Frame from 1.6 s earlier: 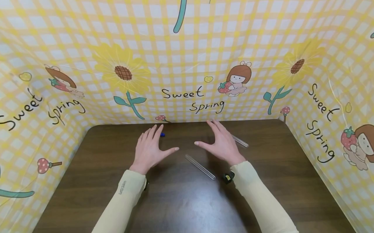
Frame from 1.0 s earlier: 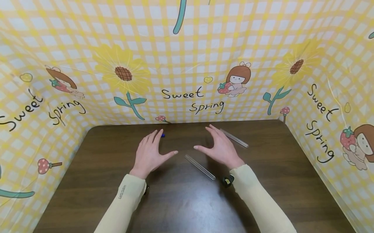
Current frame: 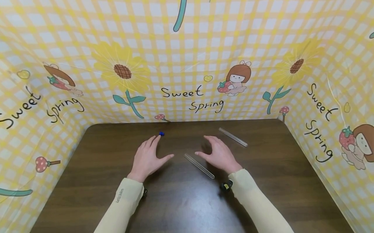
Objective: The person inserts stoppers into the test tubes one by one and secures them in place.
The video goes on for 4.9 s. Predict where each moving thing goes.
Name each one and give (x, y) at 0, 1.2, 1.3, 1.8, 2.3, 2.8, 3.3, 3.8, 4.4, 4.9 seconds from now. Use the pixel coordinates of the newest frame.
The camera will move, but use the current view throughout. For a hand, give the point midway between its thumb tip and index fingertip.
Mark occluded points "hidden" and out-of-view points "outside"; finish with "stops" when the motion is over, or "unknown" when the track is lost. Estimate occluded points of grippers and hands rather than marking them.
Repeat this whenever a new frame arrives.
right hand: (194, 143) (192, 154) (192, 155) (192, 158) (192, 160) (193, 162) stops

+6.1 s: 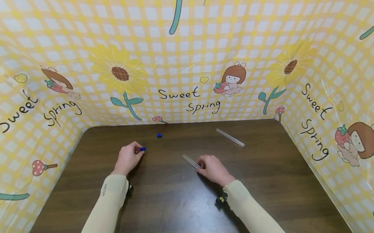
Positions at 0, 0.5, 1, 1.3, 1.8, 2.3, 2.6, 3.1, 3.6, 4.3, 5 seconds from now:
clear test tube: (198, 167) (198, 166) (198, 166) (198, 165) (198, 163) (197, 160) (195, 158) (193, 157) (193, 156) (191, 154) hidden
blue stopper: (143, 149) (148, 150) (151, 149) (153, 148) (158, 147) (165, 145) (167, 144) (170, 142) (173, 140) (175, 141) (176, 141)
left hand: (138, 149) (143, 151) (146, 149) (149, 148) (154, 146) (160, 145) (163, 144) (165, 141) (167, 141) (170, 139) (171, 140)
right hand: (191, 166) (191, 165) (191, 165) (191, 164) (191, 162) (189, 159) (188, 158) (186, 157) stops

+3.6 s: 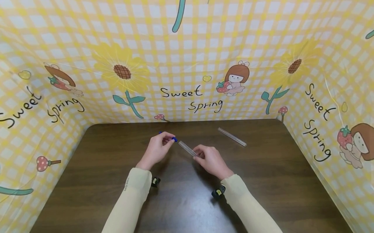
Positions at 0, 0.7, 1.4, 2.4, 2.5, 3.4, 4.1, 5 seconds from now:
left hand: (169, 139) (171, 138) (173, 138) (177, 137) stops

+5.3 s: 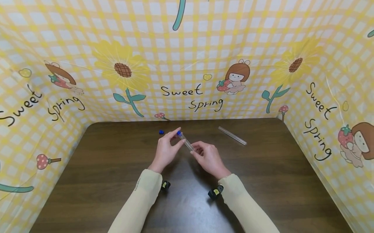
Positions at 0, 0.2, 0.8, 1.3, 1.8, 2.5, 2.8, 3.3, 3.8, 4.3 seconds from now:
clear test tube: (192, 149) (192, 149) (192, 148) (194, 149) (196, 151) (198, 154) (199, 156) (200, 157) stops
blue stopper: (179, 133) (179, 133) (181, 133) (183, 134) (185, 136) (187, 139) (189, 140) (190, 142) (190, 145) (190, 145)
left hand: (177, 133) (177, 133) (168, 128) (163, 127) (160, 126) (157, 127) (157, 128) (155, 131) stops
right hand: (185, 149) (185, 149) (186, 149) (188, 151) (190, 152) (192, 156) (192, 156) (193, 158) stops

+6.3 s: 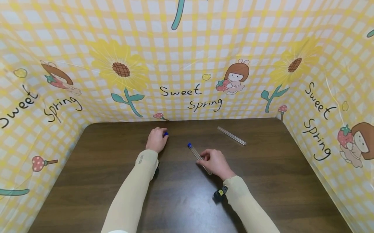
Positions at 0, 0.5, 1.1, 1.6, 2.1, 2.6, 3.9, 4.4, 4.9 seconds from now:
blue stopper: (166, 134) (166, 133) (167, 134) (167, 135) (167, 137) (167, 140) (174, 143) stops
left hand: (162, 132) (163, 133) (164, 133) (163, 135) (163, 138) (164, 140) (170, 143) stops
right hand: (193, 158) (196, 154) (204, 145) (210, 139) (217, 135) (222, 134) (226, 135) stops

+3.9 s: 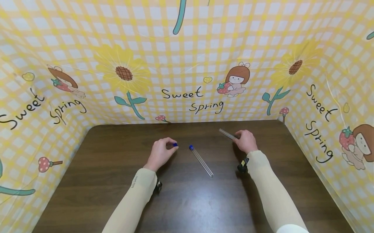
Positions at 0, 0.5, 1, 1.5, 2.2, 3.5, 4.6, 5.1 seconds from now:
clear test tube: (233, 138) (233, 138) (234, 138) (233, 136) (231, 133) (221, 131) (212, 138) (209, 144)
blue stopper: (175, 144) (176, 144) (175, 143) (176, 142) (175, 140) (176, 137) stops
left hand: (172, 145) (172, 145) (172, 144) (172, 142) (172, 140) (173, 137) stops
right hand: (228, 137) (228, 139) (228, 139) (227, 137) (224, 134) (214, 132) (205, 140) (202, 146)

